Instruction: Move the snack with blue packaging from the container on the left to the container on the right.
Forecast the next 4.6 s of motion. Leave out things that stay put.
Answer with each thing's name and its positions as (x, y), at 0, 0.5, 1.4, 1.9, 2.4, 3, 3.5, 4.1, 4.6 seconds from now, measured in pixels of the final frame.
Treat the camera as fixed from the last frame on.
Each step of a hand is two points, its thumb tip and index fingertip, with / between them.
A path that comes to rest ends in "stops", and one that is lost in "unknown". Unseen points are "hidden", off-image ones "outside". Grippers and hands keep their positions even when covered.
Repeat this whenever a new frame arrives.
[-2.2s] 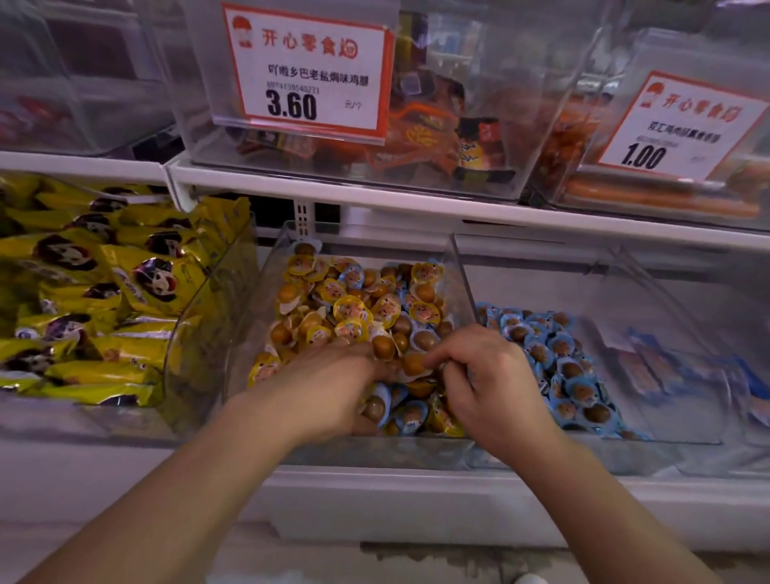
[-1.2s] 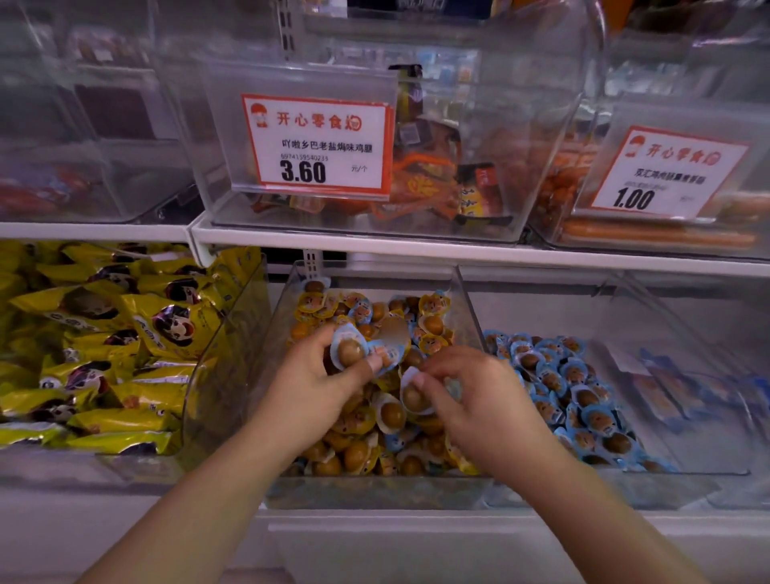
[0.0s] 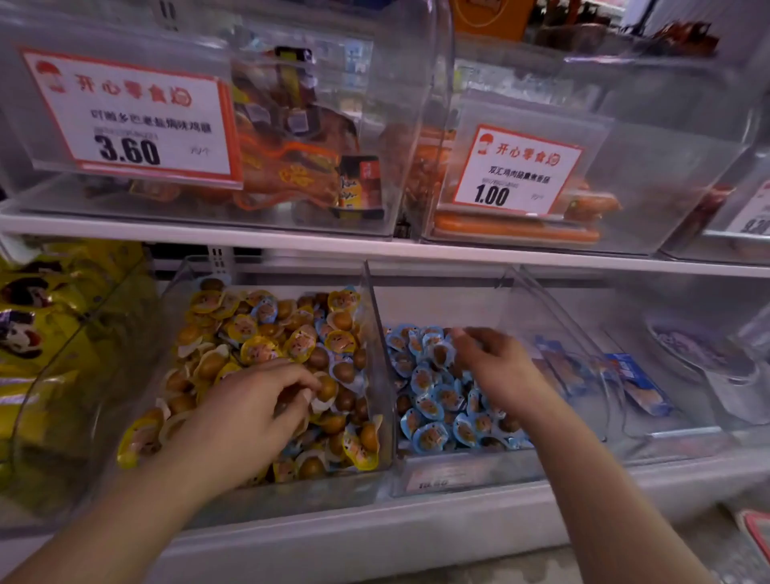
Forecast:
blue-wrapped egg snacks: hidden hidden (300, 396) (395, 351) (419, 382) (428, 392) (431, 383) (434, 394) hidden
blue-wrapped egg snack: hidden hidden hidden hidden (339, 360) (337, 351) (334, 342) (437, 357) hidden
left hand: (314, 391)/(328, 390) (301, 425)/(295, 396) (256, 392)/(268, 382) (333, 393)/(340, 356) (314, 407)/(331, 379) (360, 368)/(368, 339) (375, 332)/(354, 317) (425, 350)/(429, 310) (352, 339)/(370, 325)
right hand: (453, 329)/(450, 345) (357, 389)/(341, 380) (289, 393)/(274, 379) (404, 330)/(400, 315) (409, 351)/(406, 350) (415, 356)/(410, 358) (425, 344)/(413, 344) (424, 323)/(395, 328) (511, 330)/(495, 343)

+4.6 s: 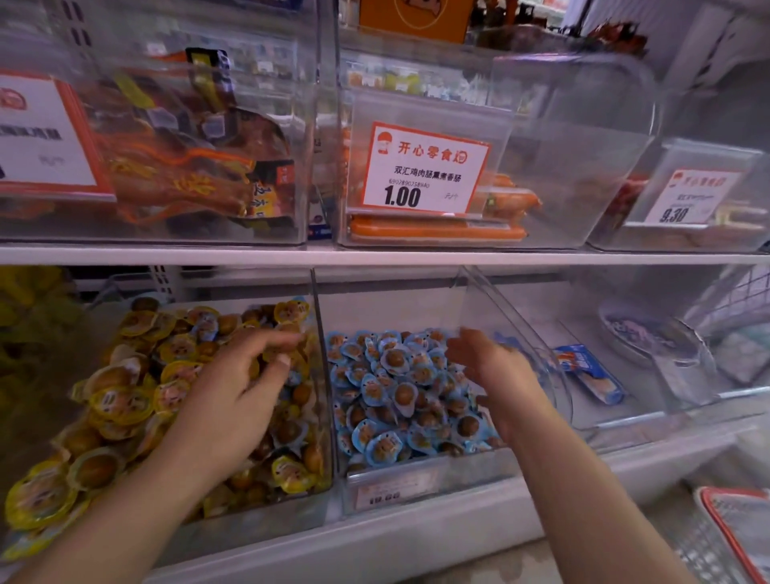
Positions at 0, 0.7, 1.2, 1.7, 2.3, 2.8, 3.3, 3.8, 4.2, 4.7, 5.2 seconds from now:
blue-wrapped egg snack: hidden hidden (210, 427) (178, 387) (168, 372) (173, 381) (175, 381) (175, 383) (175, 380) (193, 361) (360, 353)
blue-wrapped egg snacks: hidden hidden (261, 394) (282, 379) (266, 370) hidden hidden hidden (251, 369) (252, 389) (358, 384)
left hand: (288, 353)/(306, 337) (249, 492)/(253, 432) (203, 424)/(198, 431) (160, 384)/(160, 401) (146, 372)/(147, 394) (155, 381)/(158, 400) (156, 382)/(157, 401) (153, 384)/(158, 402) (154, 381)/(157, 400) (168, 365)/(182, 386) (237, 383)/(254, 355)
right hand: (457, 331)/(443, 345) (307, 399)/(296, 352) (261, 454)/(251, 408) (270, 430)/(264, 410) (244, 348)/(247, 348) (273, 384)/(278, 362) (265, 393)/(265, 366) (241, 392)/(258, 337) (230, 386)/(239, 354) (241, 337)/(226, 348) (349, 319)/(342, 317)

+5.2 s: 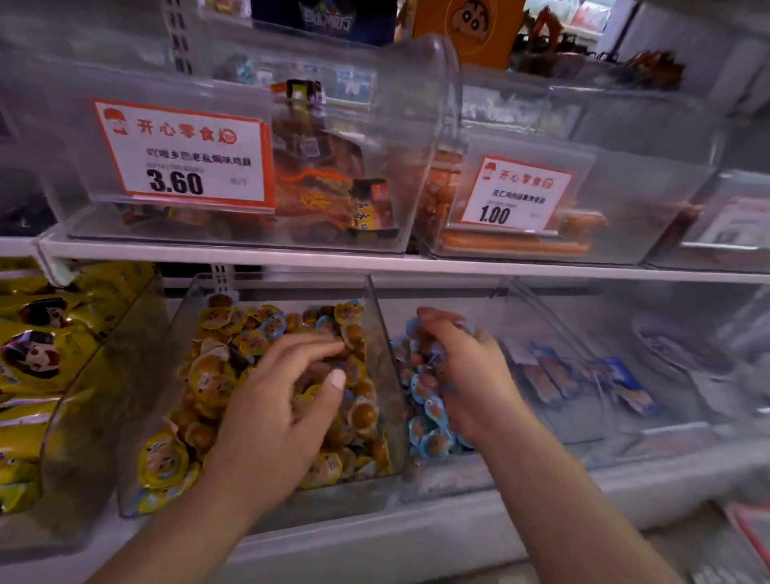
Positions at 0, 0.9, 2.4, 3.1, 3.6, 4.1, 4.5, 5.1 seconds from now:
blue-wrapped egg snack: hidden hidden hidden (67, 440) (70, 441) (97, 445) (85, 440) (4, 446)
blue-wrapped egg snack: hidden hidden hidden hidden hidden hidden (172, 394) (49, 415)
left hand: (339, 371)/(348, 347) (101, 461)/(104, 415) (264, 483)/(271, 472) (85, 420)/(109, 402) (78, 416)/(99, 401) (112, 419)/(133, 406) (118, 397)/(143, 377) (33, 392)/(56, 403)
right hand: (421, 320)/(415, 318) (177, 475)/(163, 436) (332, 379)/(309, 369) (231, 462)/(226, 427) (246, 423)/(243, 415) (226, 443)/(226, 401) (177, 387)/(157, 378) (137, 499)/(142, 457)

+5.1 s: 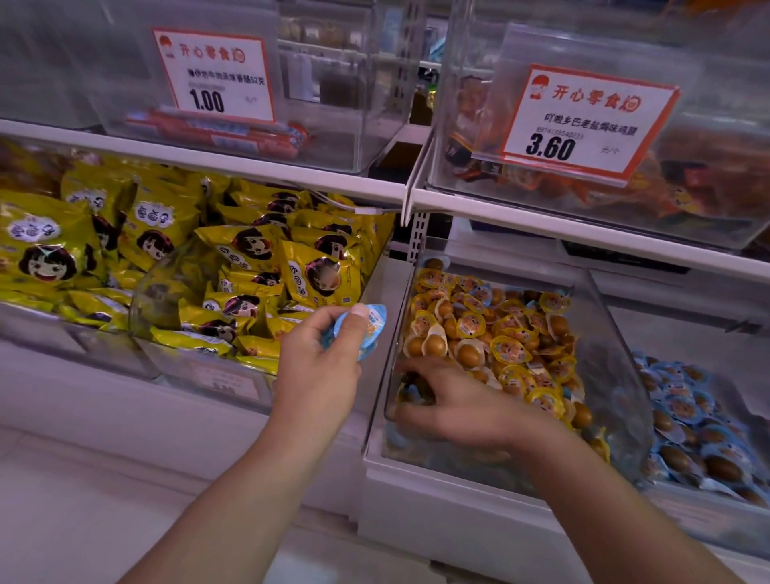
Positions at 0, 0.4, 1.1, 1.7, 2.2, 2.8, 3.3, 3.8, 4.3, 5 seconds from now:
blue-wrapped egg snack: (337, 337) (335, 338) (357, 333) (468, 373) (471, 385) hidden hidden hidden hidden hidden
blue-wrapped egg snack: (363, 324) (362, 325) (389, 315) (487, 373) (479, 381) (553, 366) (688, 392) hidden hidden hidden
blue-wrapped egg snack: (411, 393) (414, 397) (474, 348) (528, 367) (487, 364) hidden hidden hidden hidden hidden
blue-wrapped egg snacks: hidden hidden (418, 416) (418, 416) (418, 416) (418, 416) (418, 416) (418, 416) (438, 409) (468, 398)
left hand: (356, 303)/(369, 316) (355, 303)/(368, 317) (388, 295)/(394, 312) (490, 361)/(496, 356) (483, 333)/(497, 342) (578, 378)/(567, 327) (518, 365)/(525, 354) (384, 341)/(414, 316) (372, 336)/(399, 312) (393, 325)/(419, 319)
right hand: (387, 409)/(383, 377) (389, 414)/(389, 385) (451, 347)/(451, 346) (519, 352)/(511, 351) (503, 349)/(494, 310) (552, 329)/(506, 333) (703, 345)/(680, 360) (470, 388)/(442, 389) (391, 415)/(392, 412) (451, 408)/(451, 393)

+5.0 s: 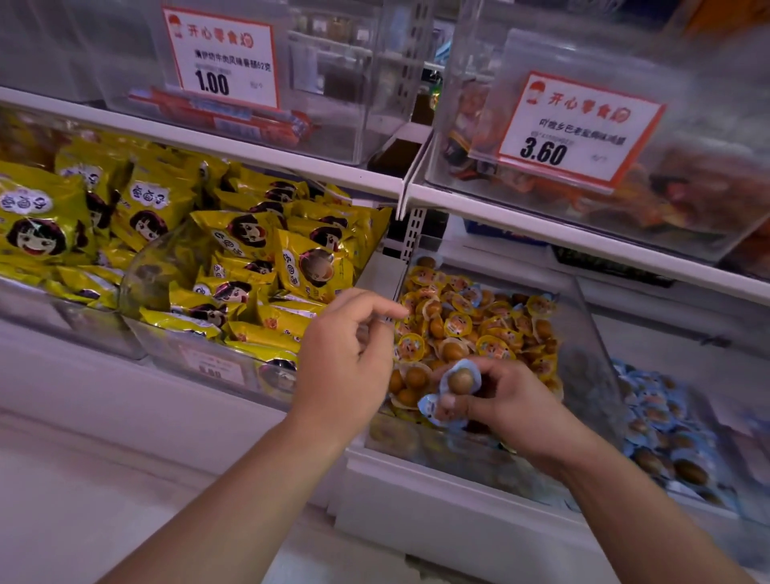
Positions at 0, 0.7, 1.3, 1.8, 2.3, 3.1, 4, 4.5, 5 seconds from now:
blue-wrapped egg snacks: (451, 393) (650, 362) hidden hidden hidden hidden hidden hidden hidden
blue-wrapped egg snacks: hidden hidden hidden hidden hidden (406, 359) (435, 376) (452, 370) (449, 346)
blue-wrapped egg snack: hidden hidden hidden hidden hidden hidden (509, 316) (535, 333) (542, 326)
yellow-wrapped egg snack: hidden hidden hidden hidden hidden hidden (489, 326) (549, 405) (549, 405)
left hand: (383, 317)/(408, 312) (510, 414)/(470, 423) (470, 452)/(476, 430) (364, 336)/(392, 340) (357, 347)/(385, 350) (373, 348)/(398, 352) (473, 372)/(466, 341) (467, 371)/(459, 342) (488, 341)/(455, 348)
right hand: (434, 401)/(435, 387) (633, 346)/(629, 329) (662, 360)/(645, 349) (431, 407)/(420, 418) (389, 399)/(385, 419) (375, 400)/(393, 430) (497, 310)/(486, 313) (527, 319)/(519, 332) (534, 320)/(522, 316)

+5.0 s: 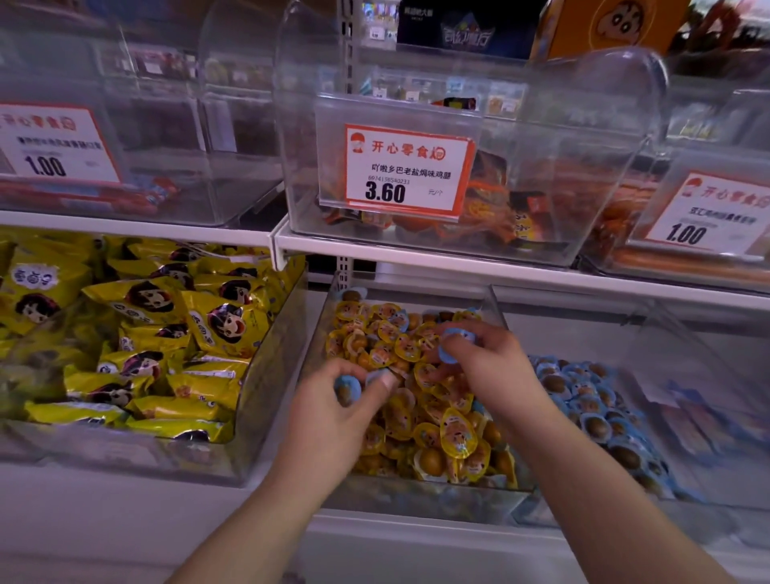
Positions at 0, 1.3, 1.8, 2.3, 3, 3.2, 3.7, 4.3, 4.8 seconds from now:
blue-wrapped egg snacks: (361, 385) (310, 394) (447, 406) (541, 387) hidden hidden hidden hidden hidden
blue-wrapped egg snack: (456, 344) (407, 375) (482, 389) (545, 382) hidden hidden hidden hidden hidden
blue-wrapped egg snack: hidden hidden hidden (344, 419) (344, 419) (345, 421) (346, 426) (341, 429) (421, 370)
left hand: (396, 373)/(369, 385) (305, 360)/(331, 377) (470, 379)/(478, 380) (549, 407)/(524, 339) (281, 393)/(309, 359) (285, 406)/(309, 367) (288, 395)/(306, 371) (297, 393)/(317, 372) (349, 384)/(372, 360)
right hand: (448, 340)/(437, 338) (414, 361)/(421, 373) (477, 366)/(445, 367) (535, 346)/(533, 323) (394, 382)/(366, 374) (348, 433)/(321, 408) (329, 447)/(318, 378) (327, 450)/(312, 407) (404, 361)/(403, 341)

